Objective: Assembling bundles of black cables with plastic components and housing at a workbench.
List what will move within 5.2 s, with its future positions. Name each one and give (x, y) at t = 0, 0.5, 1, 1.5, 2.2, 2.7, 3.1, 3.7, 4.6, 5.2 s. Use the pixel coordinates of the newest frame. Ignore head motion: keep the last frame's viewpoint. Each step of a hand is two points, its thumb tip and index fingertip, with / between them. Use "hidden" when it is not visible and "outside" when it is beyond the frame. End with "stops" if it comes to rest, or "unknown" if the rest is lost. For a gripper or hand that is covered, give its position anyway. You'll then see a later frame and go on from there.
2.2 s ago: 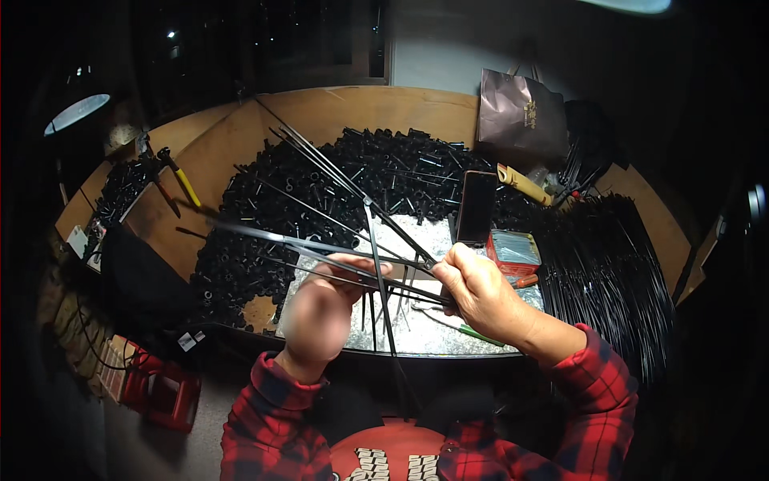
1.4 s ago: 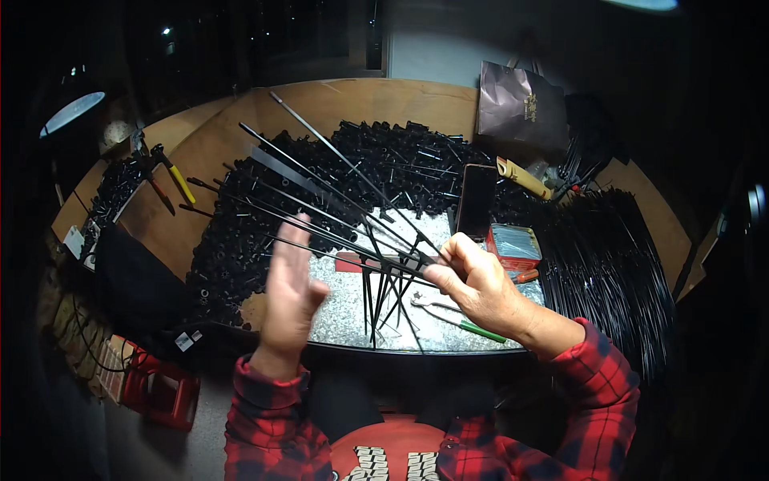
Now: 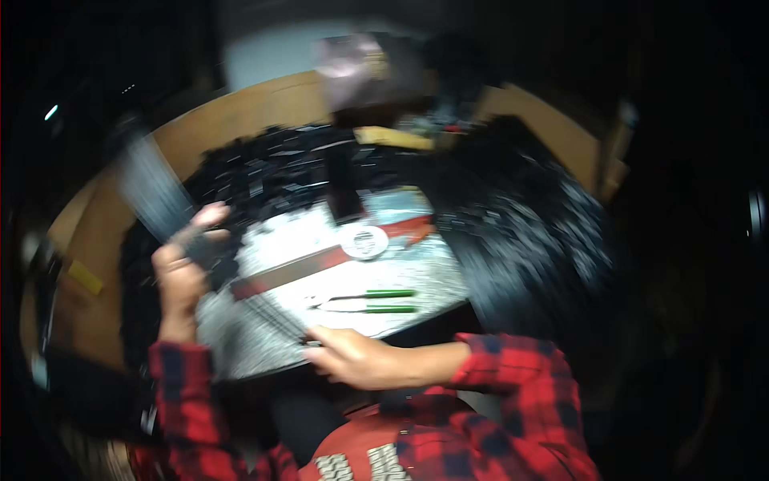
bundle of thin black metal ribs: (246, 295) (292, 350) (312, 334) (298, 339) (296, 340) (303, 342) (299, 341) (296, 339) (301, 332) (299, 332)
left hand: (217, 238)/(221, 221) (309, 388)/(308, 339) (326, 372)/(318, 333) (338, 371)/(306, 319) (334, 362)/(298, 312) (331, 357)/(305, 317) (328, 362)/(312, 335) (316, 372)/(300, 329) (330, 370)/(314, 325) (331, 374)/(308, 323)
right hand: (311, 354)/(316, 351) (347, 391)/(352, 391) (357, 388)/(352, 377) (332, 361)/(331, 330) (315, 367)/(311, 359) (318, 368)/(314, 363) (325, 367)/(313, 363) (322, 371)/(305, 364) (347, 286)/(336, 269) (413, 205)/(414, 204)

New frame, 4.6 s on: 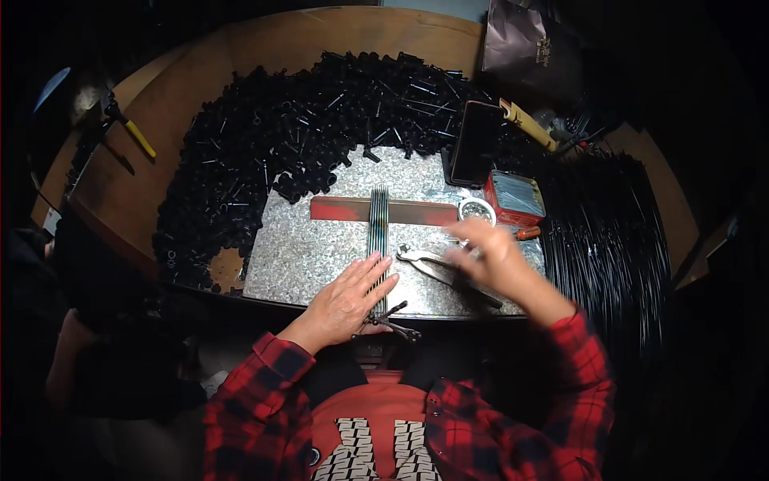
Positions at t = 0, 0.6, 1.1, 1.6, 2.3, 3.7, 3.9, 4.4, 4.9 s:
thin silver wire: hidden (529, 194) (413, 199) (403, 198) (405, 196) hidden hidden hidden hidden
thin silver wire: hidden hidden hidden hidden hidden hidden (481, 180) (497, 169) (416, 193)
left hand: (390, 327)/(396, 275) (390, 331)/(391, 270) (365, 294)/(391, 268) (370, 298)/(390, 268) (374, 305)/(392, 267) (373, 314)/(390, 268) (372, 310)/(392, 268) (365, 304)/(390, 269) (365, 302)/(389, 269)
right hand: (455, 253)/(452, 231) (532, 200)/(533, 200) (438, 200)/(427, 192) (421, 202)/(413, 194) (426, 194)/(424, 194) (541, 200)/(540, 198) (504, 192)/(500, 188) (510, 183)/(511, 181) (444, 198)/(430, 189)

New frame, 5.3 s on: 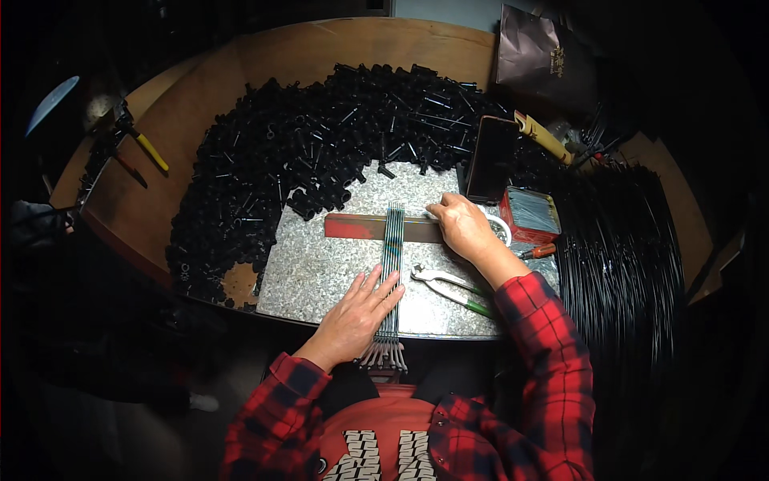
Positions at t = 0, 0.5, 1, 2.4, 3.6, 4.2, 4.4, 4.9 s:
bundle of thin black metal ribs: (390, 290) (391, 291) (391, 291) (391, 295) (378, 324) (351, 344) (358, 335) (328, 315)
thin silver wire: (421, 214) (416, 214) (418, 213) (401, 210) hidden hidden hidden hidden
left hand: (378, 314)/(401, 287) (377, 316)/(402, 287) (378, 315)/(402, 287) (377, 319)/(402, 288) (416, 371)/(434, 328) (455, 367)/(442, 334) (448, 372)/(442, 337) (412, 369)/(413, 339)
right hand: (444, 217)/(433, 208) (441, 215)/(429, 208) (440, 215)/(437, 212) (430, 212)/(409, 197) (501, 253)/(504, 249) (475, 341)/(475, 323) (486, 348)/(484, 336) (470, 346)/(450, 342)

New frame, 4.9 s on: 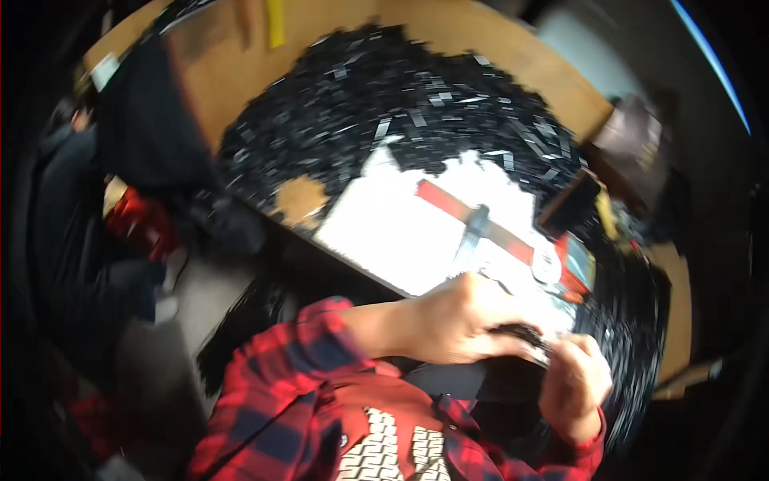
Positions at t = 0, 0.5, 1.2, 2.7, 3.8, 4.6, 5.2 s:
bundle of thin black metal ribs: (463, 279) (522, 309) (526, 312) (523, 312) (516, 310) (478, 312) (457, 314)
thin silver wire: hidden (556, 340) (552, 340) (552, 332) (553, 322) hidden hidden
left hand: (535, 357)/(549, 331) (535, 350)/(550, 336) (532, 348)/(546, 336) (520, 375)/(542, 321) (518, 321)/(524, 304) (475, 352)/(498, 303) (456, 335)/(477, 282)
right hand: (563, 352)/(562, 343) (567, 363)/(575, 347) (567, 359)/(576, 344) (565, 355)/(572, 332) (574, 347)/(583, 331) (541, 347)/(548, 336) (553, 348)/(555, 339)

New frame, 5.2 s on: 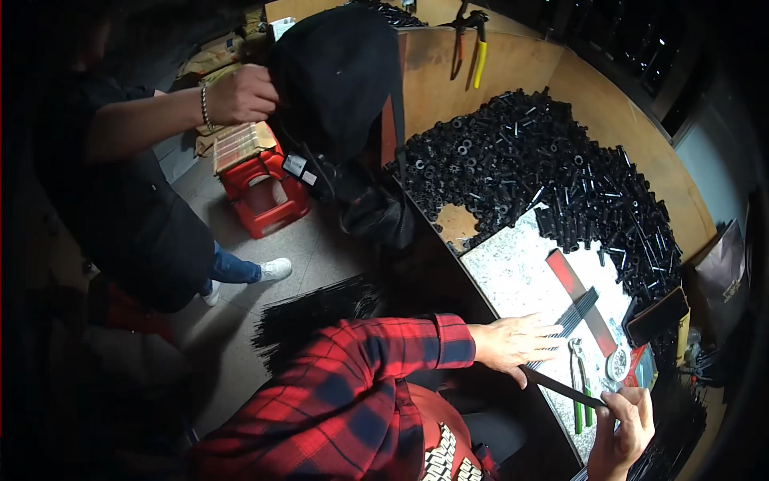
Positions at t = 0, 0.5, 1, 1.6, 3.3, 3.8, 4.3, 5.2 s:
bundle of thin black metal ribs: (537, 363) (535, 365) (521, 385) (530, 363) (502, 393) (510, 386) (538, 371) (598, 380)
right hand: (603, 406)/(609, 395) (610, 402)/(611, 398) (598, 408)/(602, 404) (593, 419)/(594, 413) (587, 418)/(588, 410) (593, 413)/(596, 401) (632, 423)/(636, 405) (691, 404)/(703, 395)

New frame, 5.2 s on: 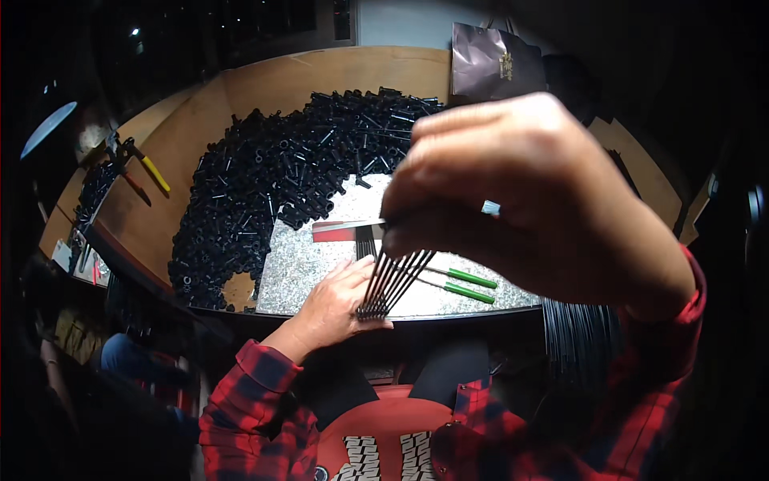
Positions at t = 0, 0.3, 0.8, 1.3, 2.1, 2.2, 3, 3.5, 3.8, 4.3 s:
bundle of thin black metal ribs: (375, 295) (387, 252) (348, 289) (376, 303) (394, 322) (393, 324) (419, 326) (394, 326) (397, 325) (399, 321)
black plastic tubular runner: (363, 183) (363, 183) (363, 183) (363, 183) (363, 183) (363, 183) (363, 183) (363, 183) (368, 180) (350, 208)
left hand: (388, 326)/(388, 280) (393, 298)/(385, 276) (305, 240)/(317, 248) (353, 301)/(378, 300) (347, 287)/(331, 245) (354, 282)/(335, 230) (432, 377)/(428, 281) (355, 198)/(359, 184) (369, 195)/(373, 191) (354, 211)/(359, 200)
right hand: (409, 238)/(412, 213) (438, 177)/(436, 157) (357, 381)/(343, 363) (452, 274)/(425, 283) (373, 346)/(387, 342) (371, 348)/(385, 343) (387, 327)/(389, 322) (387, 307)/(384, 320) stops

